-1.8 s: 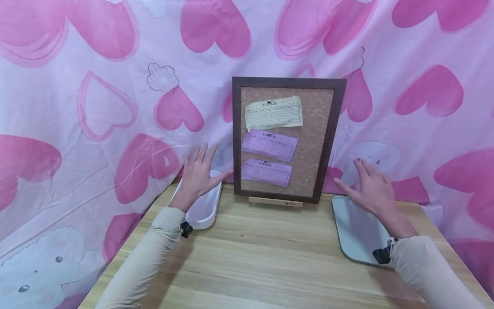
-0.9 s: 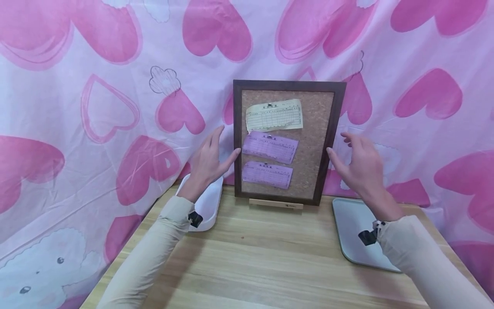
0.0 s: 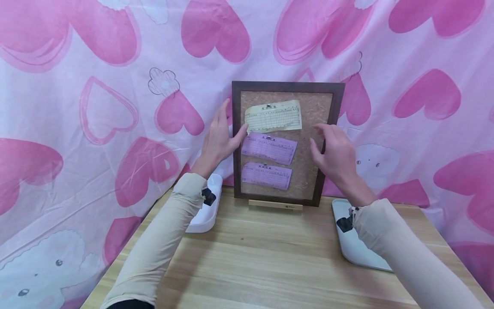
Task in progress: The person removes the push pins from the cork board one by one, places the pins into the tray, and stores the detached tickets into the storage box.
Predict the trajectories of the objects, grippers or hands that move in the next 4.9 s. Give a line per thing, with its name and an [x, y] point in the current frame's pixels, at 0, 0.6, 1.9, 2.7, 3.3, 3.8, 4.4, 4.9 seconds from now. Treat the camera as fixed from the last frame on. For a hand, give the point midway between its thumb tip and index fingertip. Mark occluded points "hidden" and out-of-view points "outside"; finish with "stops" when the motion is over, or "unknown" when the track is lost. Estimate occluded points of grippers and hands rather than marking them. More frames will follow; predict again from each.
left hand: [238, 110] [245, 98] [242, 101] [245, 110] stops
right hand: [315, 133] [296, 130] [277, 119] [271, 109] [269, 107] [269, 106] [269, 110] [274, 111]

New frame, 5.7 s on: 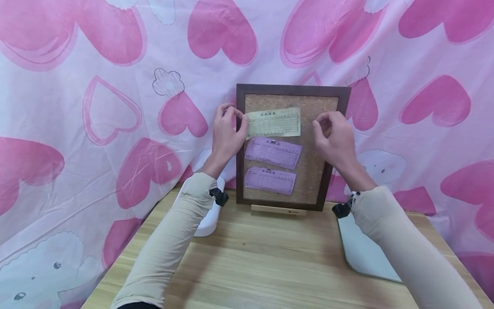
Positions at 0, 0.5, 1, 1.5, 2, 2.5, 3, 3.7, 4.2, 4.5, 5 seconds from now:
yellow paper ticket: [272, 123] [258, 124] [254, 138] [241, 174] [230, 171] [222, 172] [222, 180] [203, 192] [202, 202] [209, 207] [209, 207]
small metal push pin: [314, 121] [339, 139] [359, 166] [368, 194] [363, 207] [363, 211] [358, 218] [357, 226] stops
left hand: [243, 117] [229, 122] [218, 138] [212, 159] [201, 165] [193, 168] [198, 169] [189, 174] [193, 184] [199, 185] [203, 184]
right hand: [318, 121] [344, 140] [363, 169] [373, 197] [368, 212] [368, 216] [363, 223] [362, 231] stops

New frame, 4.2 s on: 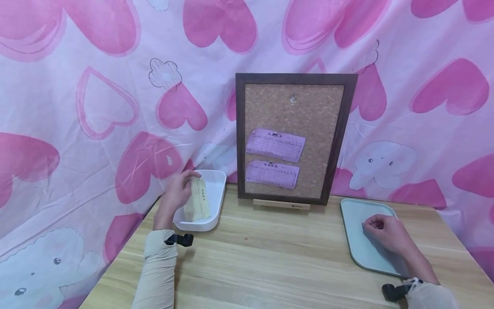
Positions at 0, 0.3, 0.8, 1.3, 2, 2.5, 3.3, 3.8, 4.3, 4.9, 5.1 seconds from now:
left hand: [193, 179] [199, 180] [203, 179] [207, 176] [216, 171] [227, 168] [244, 149] [248, 144] stops
right hand: [369, 227] [371, 228] [369, 228] [367, 226] [361, 206] [343, 198] [307, 170] [294, 158] [286, 145] [278, 137] [277, 136]

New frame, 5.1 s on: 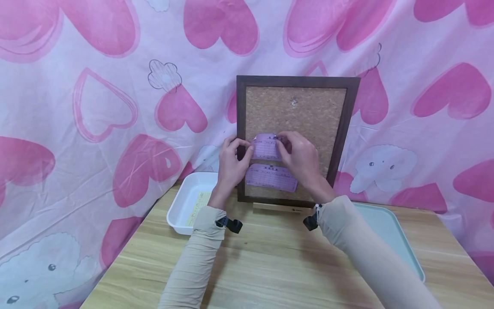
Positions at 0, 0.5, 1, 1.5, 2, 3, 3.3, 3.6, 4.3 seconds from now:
purple paper ticket: [274, 148] [274, 148] [273, 148] [273, 148] [273, 149] [268, 148] [264, 149] [260, 150] [243, 158]
small metal push pin: [276, 136] [276, 137] [276, 138] [275, 138] [275, 139] [306, 147] [316, 154] [331, 159] [359, 184]
left hand: [251, 146] [251, 147] [252, 147] [252, 147] [252, 147] [242, 150] [237, 151] [233, 154] [218, 162]
right hand: [278, 139] [277, 138] [277, 139] [277, 139] [277, 141] [310, 147] [322, 154] [336, 161] [364, 186]

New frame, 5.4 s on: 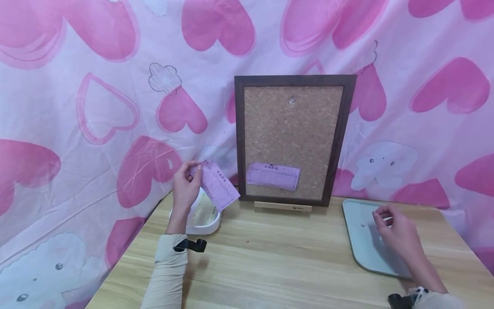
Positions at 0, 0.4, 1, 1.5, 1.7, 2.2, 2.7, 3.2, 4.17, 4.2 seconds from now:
purple paper ticket: [218, 186] [210, 193] [202, 198] [198, 202] [199, 203] stops
small metal push pin: [374, 212] [377, 216] [373, 220] [370, 226] [369, 227] [367, 228] [367, 228] hidden hidden hidden
left hand: [200, 165] [198, 169] [192, 174] [193, 179] [199, 181] [200, 181] [199, 178] [210, 174] [242, 171] [243, 171]
right hand: [379, 216] [382, 221] [378, 225] [376, 229] [374, 230] [373, 232] [373, 231] [368, 218] [320, 194] [319, 194]

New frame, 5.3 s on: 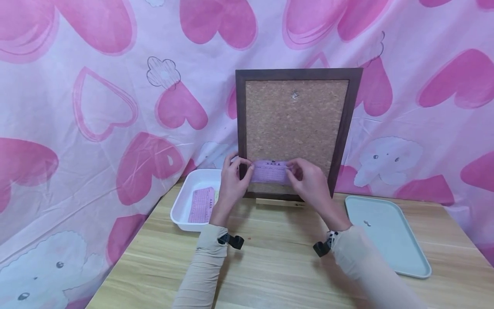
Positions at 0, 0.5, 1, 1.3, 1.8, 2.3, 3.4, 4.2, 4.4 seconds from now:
small metal push pin: [273, 161] [273, 161] [274, 162] [273, 162] [273, 163] [273, 162] [272, 164] [287, 171] [295, 172]
right hand: [289, 170] [277, 166] [275, 163] [275, 163] [275, 164] [275, 165] [275, 167] [289, 173] [298, 175]

